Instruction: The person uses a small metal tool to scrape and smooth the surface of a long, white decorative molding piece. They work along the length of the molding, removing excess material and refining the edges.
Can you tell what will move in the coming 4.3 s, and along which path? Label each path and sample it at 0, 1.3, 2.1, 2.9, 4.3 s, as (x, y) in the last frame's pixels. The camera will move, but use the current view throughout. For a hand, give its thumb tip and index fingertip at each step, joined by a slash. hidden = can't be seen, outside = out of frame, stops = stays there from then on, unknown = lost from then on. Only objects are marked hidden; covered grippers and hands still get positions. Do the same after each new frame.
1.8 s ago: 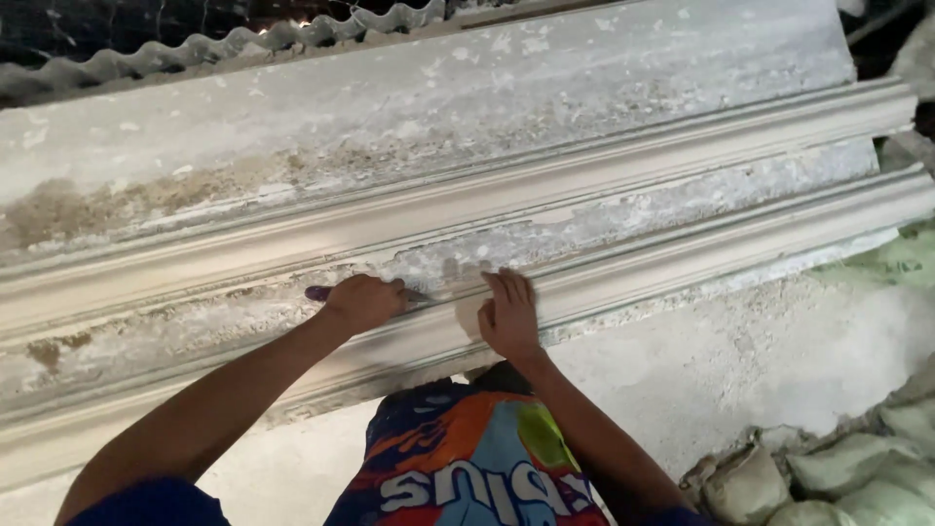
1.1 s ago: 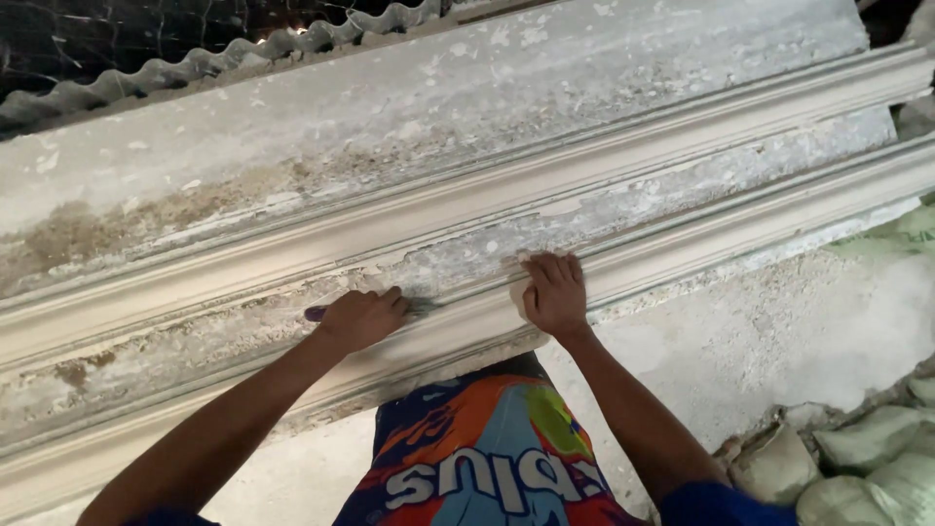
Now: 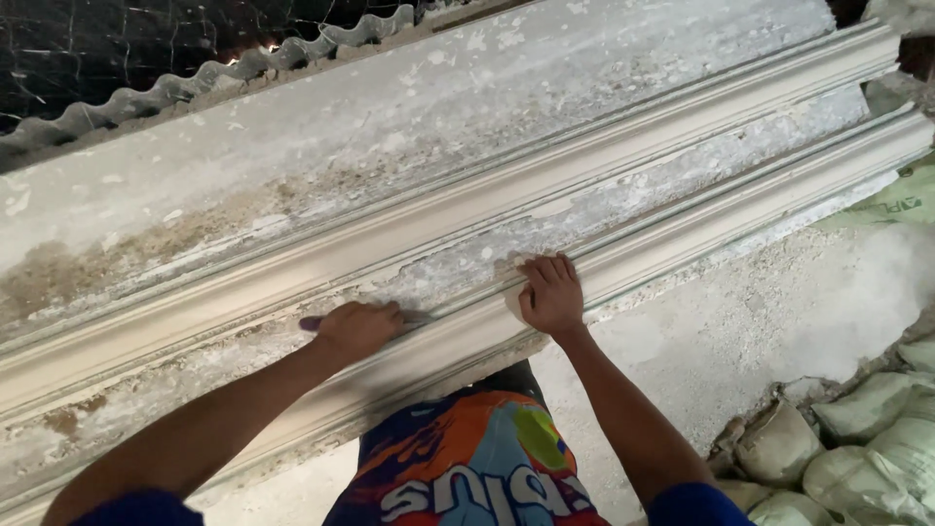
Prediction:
metal scraper with purple handle: (365, 320) (367, 316) (417, 291) (394, 305) (406, 298)
left hand: (387, 327)/(387, 326) (385, 323)/(396, 315) (435, 300)/(442, 296) (414, 308)/(424, 306) (424, 305)/(433, 299)
right hand: (527, 288)/(519, 269) (529, 280)/(520, 261) (528, 280)/(518, 263) (530, 278)/(520, 260) (560, 262)/(548, 246)

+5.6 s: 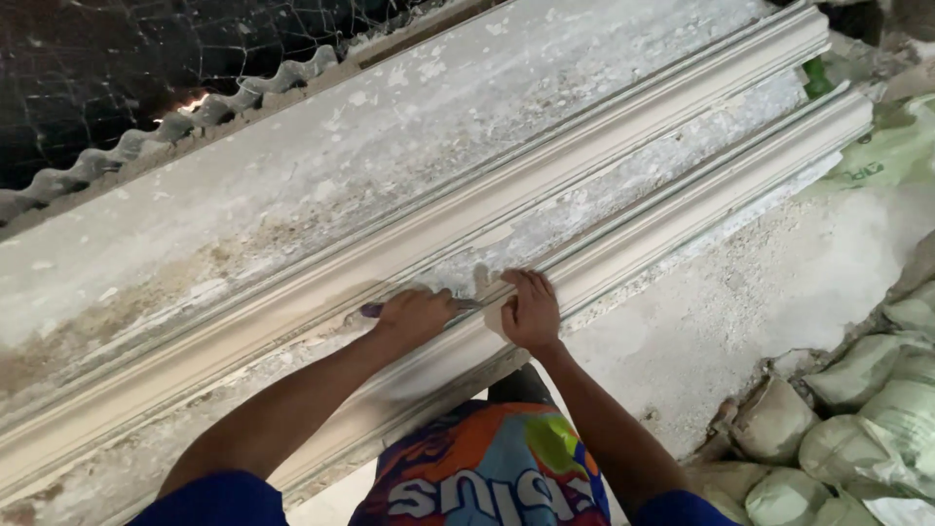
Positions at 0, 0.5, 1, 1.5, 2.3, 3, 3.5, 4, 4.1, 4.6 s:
metal scraper with purple handle: (421, 307) (419, 317) (469, 310) (477, 309) (481, 302) (521, 284) (535, 283) (485, 315) (513, 295) (503, 292)
left hand: (439, 314)/(445, 309) (436, 321)/(445, 316) (490, 311)/(495, 305) (500, 308)/(501, 304) (504, 304)/(501, 300) (539, 288)/(544, 283) (550, 287)/(555, 282) (506, 319)/(507, 316) (537, 299)/(533, 299) (522, 292)/(518, 292)
right hand: (512, 298)/(503, 272) (587, 272)/(582, 250) (597, 265)/(589, 247) (600, 266)/(587, 248) (606, 262)/(595, 241) (647, 252)/(638, 228) (655, 249)/(643, 226) (630, 267)/(645, 235) (628, 267)/(645, 233) (633, 257)/(652, 227)

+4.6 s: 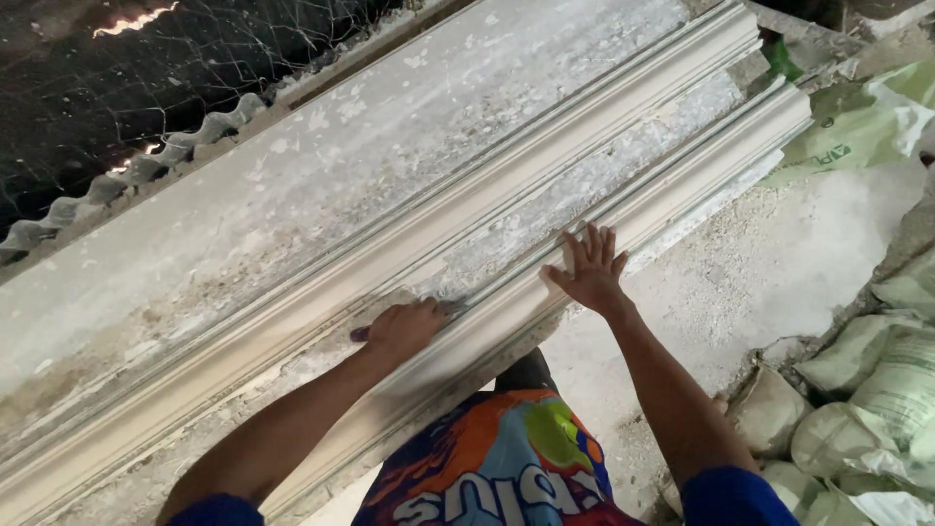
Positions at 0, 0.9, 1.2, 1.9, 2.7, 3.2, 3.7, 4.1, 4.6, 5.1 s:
metal scraper with purple handle: (409, 321) (490, 256) (457, 287) (466, 280) (501, 272) (491, 283) (513, 263) (531, 251) (571, 226) (606, 205)
left hand: (427, 319)/(427, 319) (513, 257)/(517, 249) (484, 291)/(479, 282) (487, 281)/(492, 276) (524, 270)/(522, 269) (510, 286)/(514, 279) (532, 263)/(535, 260) (550, 250)/(557, 247) (589, 230)/(596, 224) (626, 213)/(628, 206)
right hand: (542, 268)/(564, 233) (571, 254)/(574, 216) (580, 245)/(580, 208) (594, 229)/(610, 187) (600, 235)/(613, 192) (604, 232)/(616, 192) (605, 231)/(619, 188) (619, 234)/(633, 187) (721, 173)/(716, 141) (752, 151)/(748, 120)

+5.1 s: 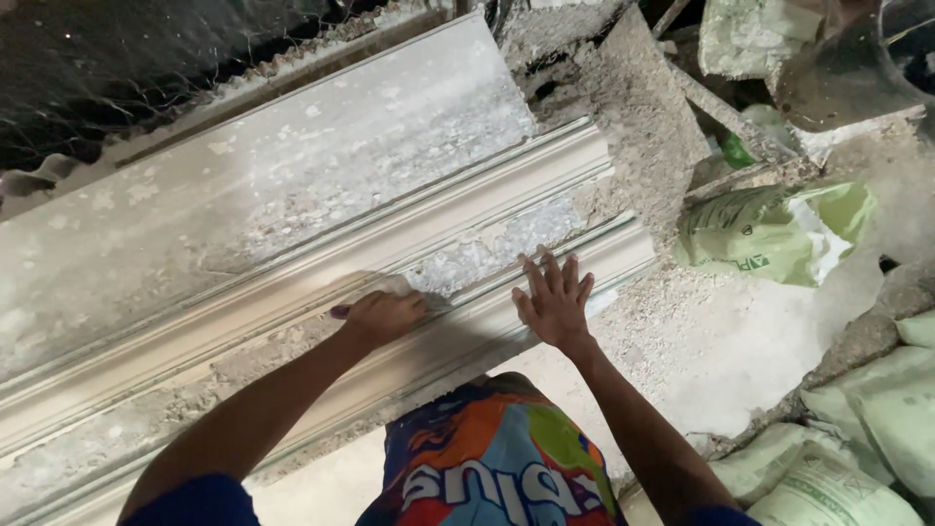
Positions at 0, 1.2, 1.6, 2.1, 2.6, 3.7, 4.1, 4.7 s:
metal scraper with purple handle: (390, 307) (379, 328) (400, 317) (398, 315) (402, 315) (432, 308) (488, 386) (508, 449)
left hand: (410, 318)/(415, 311) (390, 332)/(401, 321) (420, 325)/(425, 316) (414, 323)/(425, 313) (434, 322)/(431, 314) (465, 305)/(453, 302) (488, 400)/(484, 392) (518, 454)/(502, 461)
right hand: (515, 293)/(525, 258) (515, 299)/(519, 263) (514, 299)/(516, 263) (516, 296)/(520, 259) (516, 294)/(521, 257) (517, 328)/(521, 297) (534, 389)/(529, 370) (564, 441)/(555, 433)

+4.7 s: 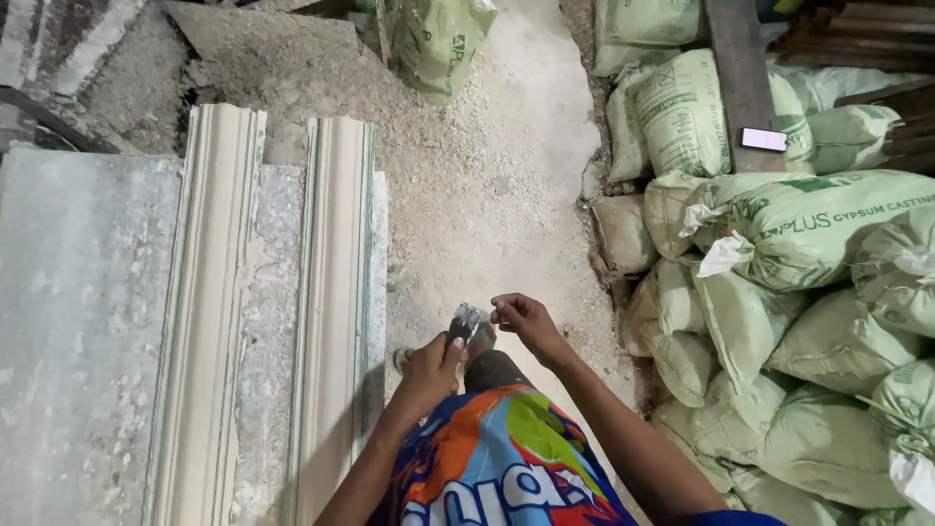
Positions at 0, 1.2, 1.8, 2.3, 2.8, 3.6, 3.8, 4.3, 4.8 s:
metal scraper with purple handle: (450, 346) (322, 361) (328, 362) (324, 348) (338, 347) (336, 336) (339, 328) (349, 330) (346, 343)
left hand: (456, 342)/(458, 359) (340, 338)/(333, 338) (341, 347)/(340, 343) (334, 331)/(335, 333) (350, 336)/(350, 327) (355, 320)/(351, 310) (350, 321)/(348, 308) (360, 320)/(361, 311) (357, 331)/(352, 317)
right hand: (494, 303)/(491, 306) (396, 260)/(386, 236) (391, 227)/(389, 197) (388, 219)/(377, 195) (388, 214)/(377, 192) stops

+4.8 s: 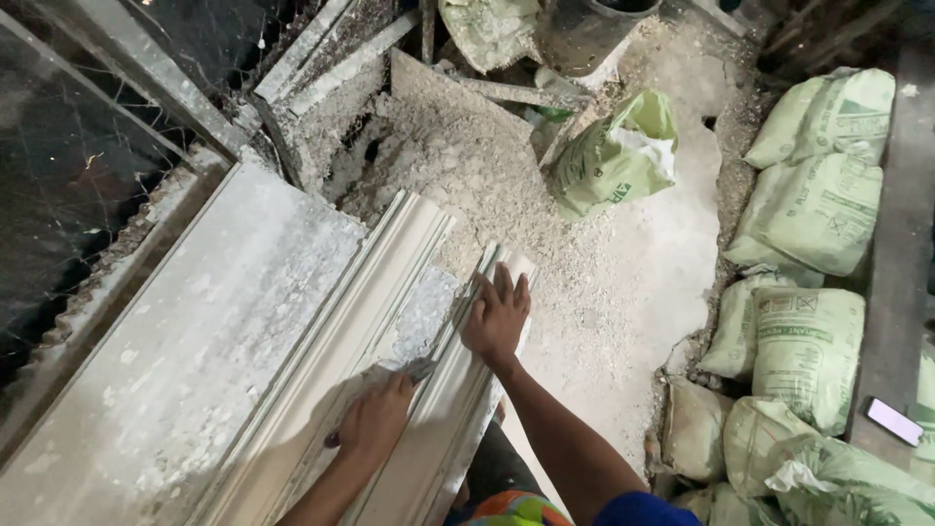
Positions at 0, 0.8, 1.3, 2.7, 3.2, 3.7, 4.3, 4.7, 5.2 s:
metal scraper with purple handle: (380, 402) (388, 399) (405, 361) (448, 316) (458, 289) (459, 283) (347, 397) outside outside
left hand: (395, 394)/(396, 378) (415, 392)/(415, 382) (425, 359)/(430, 358) (463, 306)/(464, 308) (466, 287)/(465, 289) (468, 269)/(466, 279) (360, 398)/(357, 403) outside outside
right hand: (478, 304)/(477, 275) (482, 302)/(479, 275) (488, 302)/(487, 276) (487, 311)/(504, 271) (511, 269)/(506, 249) (504, 264)/(498, 246) (490, 270)/(482, 251) (332, 427)/(317, 418) outside

